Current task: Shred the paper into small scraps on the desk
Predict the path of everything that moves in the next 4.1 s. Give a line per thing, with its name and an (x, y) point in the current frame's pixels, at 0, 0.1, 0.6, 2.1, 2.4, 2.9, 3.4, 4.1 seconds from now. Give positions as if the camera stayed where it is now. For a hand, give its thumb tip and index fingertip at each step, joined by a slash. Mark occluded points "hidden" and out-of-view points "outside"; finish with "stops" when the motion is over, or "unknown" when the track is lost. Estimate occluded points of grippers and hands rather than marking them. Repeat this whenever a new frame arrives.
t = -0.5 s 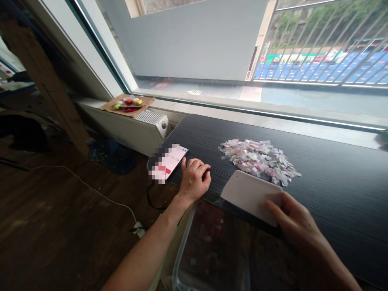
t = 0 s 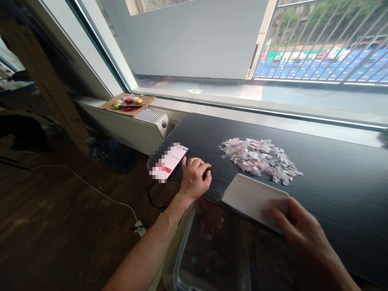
white plastic scraper: (256, 202) (254, 202) (307, 192) (318, 159) (280, 166) (274, 140) (247, 129) (286, 185)
pile of paper scraps: (259, 158) (259, 158) (259, 158) (256, 158) (247, 158) (242, 160) (244, 162) (245, 161)
left hand: (208, 172)/(211, 169) (208, 172)/(211, 168) (210, 177)/(216, 175) (208, 179)/(213, 175) (208, 179)/(213, 175) (210, 178)/(215, 176) (209, 179)/(215, 175) (211, 180)/(217, 178)
right hand: (269, 206)/(268, 211) (269, 207)/(268, 212) (314, 212)/(310, 202) (331, 178)/(314, 167) (294, 178)/(280, 166) (289, 147)/(279, 143) (263, 135)/(252, 132) (312, 201)/(300, 191)

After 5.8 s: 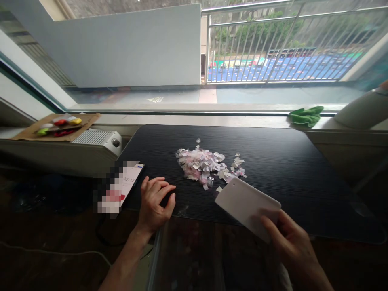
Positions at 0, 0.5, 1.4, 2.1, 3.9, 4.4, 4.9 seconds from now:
white plastic scraper: (248, 208) (255, 201) (237, 203) (227, 216) (239, 206) (269, 196) (267, 207)
left hand: (172, 194)/(175, 190) (172, 193)/(176, 190) (173, 193)/(176, 190) (183, 220)/(191, 217) (183, 216)/(188, 210) stops
right hand: (260, 214)/(255, 212) (264, 214)/(260, 206) (247, 210)/(245, 210) (239, 219)/(235, 218) (252, 212)/(248, 211) (283, 197)/(280, 197) (284, 204)/(277, 203)

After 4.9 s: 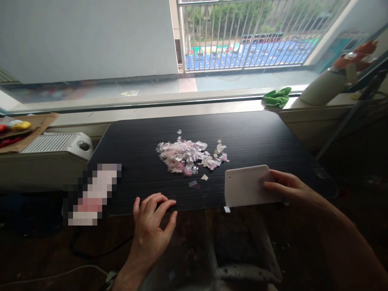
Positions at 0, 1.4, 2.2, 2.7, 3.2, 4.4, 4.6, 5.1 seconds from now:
white plastic scraper: (249, 186) (216, 183) (206, 194) (241, 171) (239, 179) (238, 167) (238, 173) (250, 187)
left hand: (170, 210)/(174, 204) (171, 211)/(174, 202) (161, 216)/(173, 201) (167, 210)/(177, 203) (192, 188)/(198, 181) (179, 191)/(183, 178) (180, 191)/(184, 178) (179, 191)/(182, 181)
right hand: (262, 181)/(257, 181) (226, 185)/(224, 184) (218, 193)/(218, 196) (248, 178)/(247, 175) (249, 182)/(245, 180) (248, 170)/(248, 169) (248, 171)/(246, 170) (266, 179)/(259, 180)

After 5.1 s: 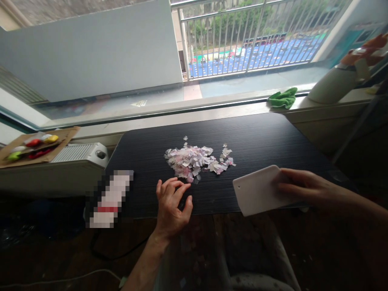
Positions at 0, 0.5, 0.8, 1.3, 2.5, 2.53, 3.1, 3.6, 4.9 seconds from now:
white plastic scraper: (259, 191) (235, 168) (230, 172) (216, 171) (224, 177) (224, 176) (221, 173) (220, 173) (219, 180)
pile of paper scraps: (191, 161) (191, 161) (189, 160) (183, 161) (181, 181) stops
left hand: (188, 195)/(191, 186) (188, 192)/(189, 185) (185, 191)/(187, 184) (183, 190)/(186, 184) (185, 190)/(190, 187) (185, 190)/(189, 187) (184, 188)/(190, 185) stops
right hand: (275, 183)/(268, 184) (245, 172)/(242, 170) (239, 174)/(236, 174) (224, 176)/(222, 175) (234, 184)/(233, 184) (234, 183)/(233, 184) (237, 179)/(230, 174) (233, 178)/(228, 173) (234, 183)/(228, 179)

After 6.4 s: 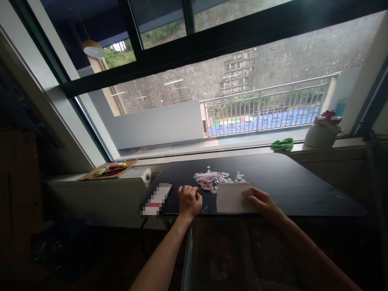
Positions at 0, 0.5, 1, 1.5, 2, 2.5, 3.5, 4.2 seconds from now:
white plastic scraper: (233, 198) (228, 185) (233, 183) (231, 184) (227, 188) (235, 186) stops
left hand: (196, 195)/(200, 192) (196, 195)/(199, 193) (199, 195)/(201, 193) (208, 203)/(211, 200) (207, 203)/(210, 199) (207, 202)/(210, 198) (208, 203)/(209, 196) (214, 210)/(220, 200)
right hand: (245, 195)/(242, 193) (237, 187)/(238, 186) (241, 185)/(240, 182) (238, 189)/(238, 183) (237, 191)/(236, 185) (244, 188)/(243, 185) stops

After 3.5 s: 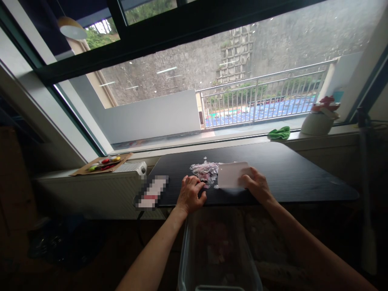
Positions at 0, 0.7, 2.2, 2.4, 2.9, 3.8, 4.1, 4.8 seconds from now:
white plastic scraper: (233, 175) (233, 175) (265, 184) (269, 185) (266, 186) (228, 178) (225, 181) (227, 174)
left hand: (204, 193)/(206, 186) (211, 199)/(216, 190) (207, 192)/(207, 181) (207, 192)/(207, 181) (207, 192)/(208, 181) (205, 193)/(207, 187) (204, 192)/(206, 190) (202, 190)/(204, 189)
right hand: (244, 175)/(242, 172) (242, 176)/(241, 172) (279, 180)/(273, 176) (282, 181)/(275, 177) (281, 185)/(275, 177) (237, 178)/(237, 175) (233, 182)/(232, 178) (234, 176)/(233, 172)

